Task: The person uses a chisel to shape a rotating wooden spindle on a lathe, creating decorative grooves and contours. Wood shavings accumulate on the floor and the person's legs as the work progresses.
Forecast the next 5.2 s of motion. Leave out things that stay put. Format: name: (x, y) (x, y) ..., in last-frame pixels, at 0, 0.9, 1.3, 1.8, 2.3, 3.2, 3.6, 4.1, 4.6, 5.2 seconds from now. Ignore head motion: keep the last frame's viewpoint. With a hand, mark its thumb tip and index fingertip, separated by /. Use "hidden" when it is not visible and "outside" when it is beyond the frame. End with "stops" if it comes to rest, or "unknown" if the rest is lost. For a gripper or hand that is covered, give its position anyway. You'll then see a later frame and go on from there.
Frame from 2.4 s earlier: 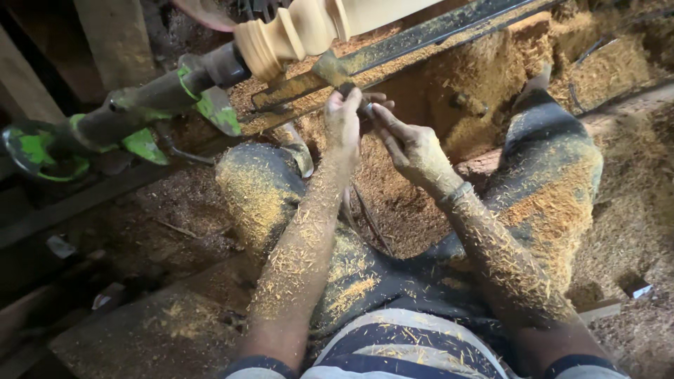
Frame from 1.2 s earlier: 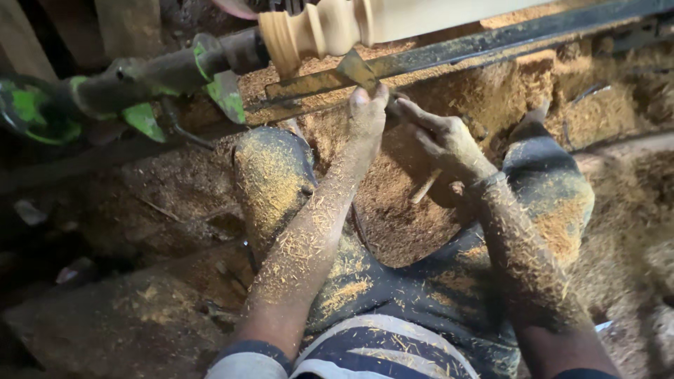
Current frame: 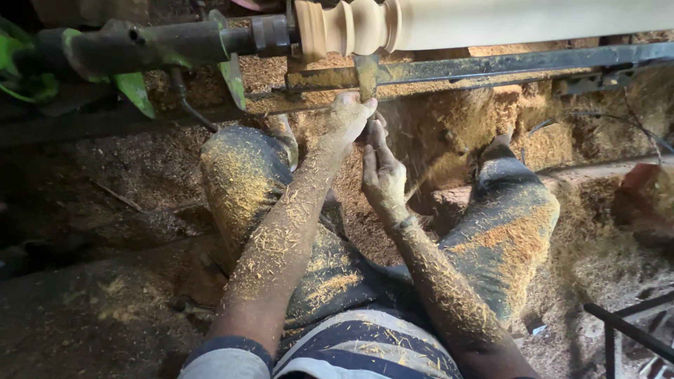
wide flat chisel with wooden handle: (370, 109) (354, 111) (357, 110) (362, 109) (375, 106) (380, 106) (380, 105) (377, 104) (374, 107) (364, 108)
left hand: (372, 101)/(375, 109) (362, 98)/(363, 106) (362, 99)/(367, 106) (363, 101)/(366, 109) (359, 101)/(361, 109) (361, 95)/(359, 104) (365, 93)/(362, 101) (372, 90)/(371, 94) stops
right hand: (369, 149)/(379, 122) (340, 147)/(360, 119) (349, 149)/(362, 122) (364, 152)/(370, 126) (373, 151)/(378, 124) (384, 146)/(383, 118) (393, 142)/(388, 112) (390, 144)/(388, 114) (379, 145)/(385, 113) (359, 144)/(374, 116)

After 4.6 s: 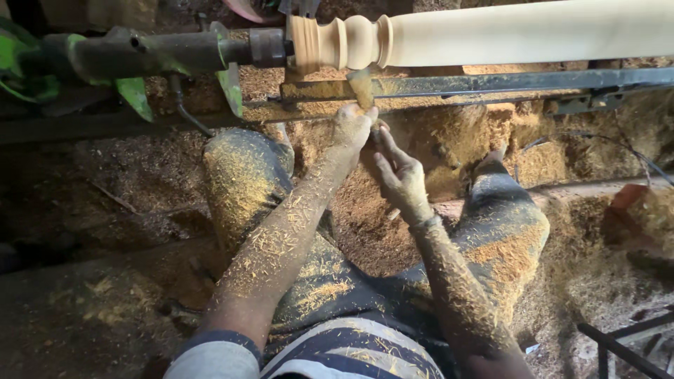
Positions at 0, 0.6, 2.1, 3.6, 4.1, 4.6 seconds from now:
wide flat chisel with wooden handle: (373, 120) (362, 121) (384, 124) (147, 294) (149, 301) (149, 301)
left hand: (374, 109)/(371, 115) (367, 109)/(370, 113) (374, 111)/(377, 120) (181, 256)/(151, 254) (237, 267)/(229, 262) (327, 147)/(331, 168)
right hand: (376, 157)/(382, 127) (357, 156)/(372, 129) (385, 169)/(389, 141) (427, 199)/(420, 178) (404, 216)/(406, 191) (378, 265)/(372, 210)

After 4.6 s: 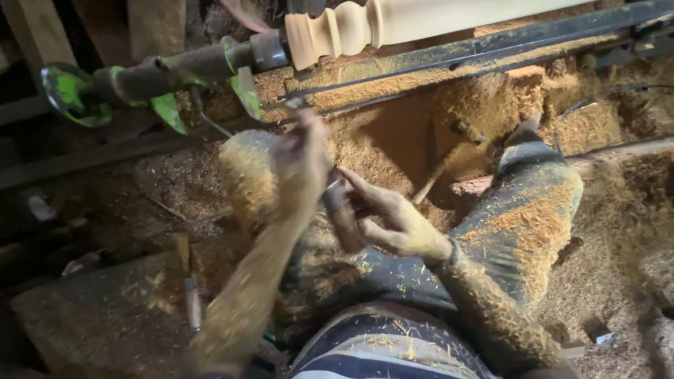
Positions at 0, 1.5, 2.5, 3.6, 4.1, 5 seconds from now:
narrow chisel with dark handle: (326, 174) (376, 115) (374, 109) (368, 113) (367, 108) (363, 111)
left hand: (312, 125)/(322, 146) (371, 85)/(378, 93) (365, 82)/(381, 99) (363, 81)/(375, 99) (362, 74)/(374, 89) (357, 77)/(368, 91)
right hand: (368, 228)/(354, 175) (386, 143)/(393, 113) (380, 129)/(380, 97) (373, 134)/(376, 100) (369, 127)/(377, 91) (363, 125)/(367, 88)

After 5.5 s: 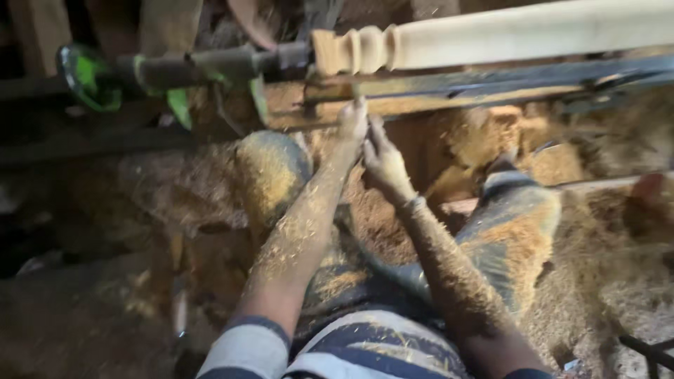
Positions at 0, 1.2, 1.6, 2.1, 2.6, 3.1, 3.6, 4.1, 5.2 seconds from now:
narrow chisel with dark handle: (365, 132) (377, 141) (407, 133) (405, 132) (403, 132) (400, 134) (397, 140) (608, 249) (496, 133)
left hand: (361, 100)/(369, 115) (367, 118)/(379, 134) (402, 112)/(409, 125) (404, 111)/(408, 127) (401, 109)/(405, 136) (395, 108)/(399, 125) (395, 108)/(399, 129) (241, 116)/(226, 100) (491, 121)/(494, 136)
right hand: (365, 146)/(371, 117) (381, 151)/(386, 120) (413, 147)/(420, 120) (413, 143)/(423, 114) (413, 143)/(421, 116) (410, 144)/(413, 121) (409, 142)/(417, 117) (573, 253)/(586, 257) (506, 141)/(530, 110)

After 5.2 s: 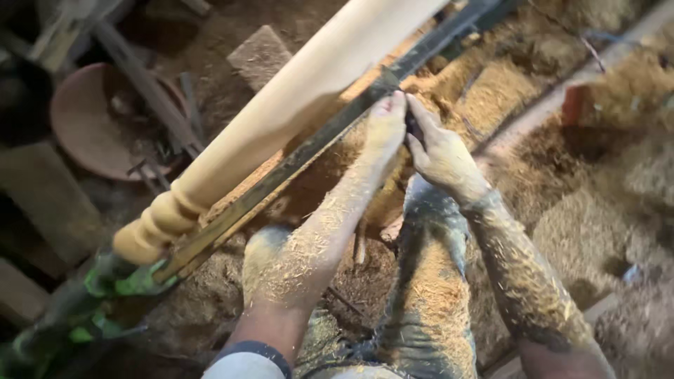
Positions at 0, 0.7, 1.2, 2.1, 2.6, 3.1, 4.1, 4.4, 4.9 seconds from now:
narrow chisel with dark handle: (409, 118) (416, 101) (426, 106) (472, 64) (528, 6) (521, 8) (547, 152) (528, 310) (503, 232)
left hand: (405, 93)/(420, 103) (404, 81)/(412, 95) (405, 80)/(412, 95) (435, 57)/(438, 67) (476, 3)/(485, 21) (470, 7)/(480, 23) (321, 54)/(327, 64) (224, 104)/(220, 124) (217, 103)/(209, 132)
right hand: (413, 138)/(415, 91) (417, 129)/(420, 81) (414, 123)/(418, 75) (449, 103)/(452, 55) (488, 49)/(498, 2) (481, 47)/outside (506, 165)/(533, 130) (506, 299)/(536, 278) (477, 226)/(514, 219)

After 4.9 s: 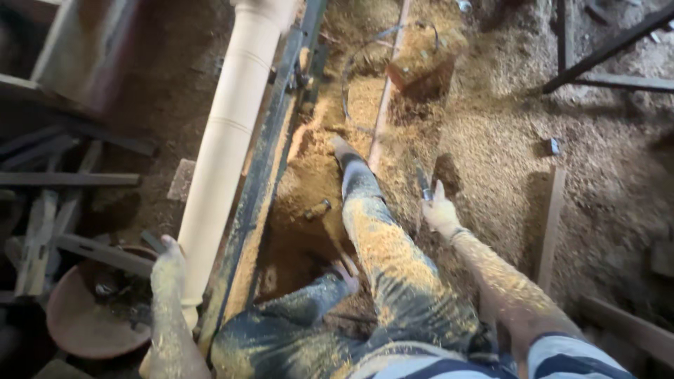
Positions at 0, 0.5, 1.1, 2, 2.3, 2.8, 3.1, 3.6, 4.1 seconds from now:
narrow chisel with dark handle: (425, 192) (393, 155) hidden hidden hidden hidden outside outside hidden
left hand: (166, 236)/(174, 261) (156, 275)/(153, 269) outside outside outside outside outside outside outside
right hand: (420, 198)/(441, 175) (402, 164)/(416, 145) (393, 202)/(392, 186) (351, 241)/(335, 225) (367, 220)/(355, 200) outside outside (390, 243)/(388, 225) (341, 313)/(328, 305)

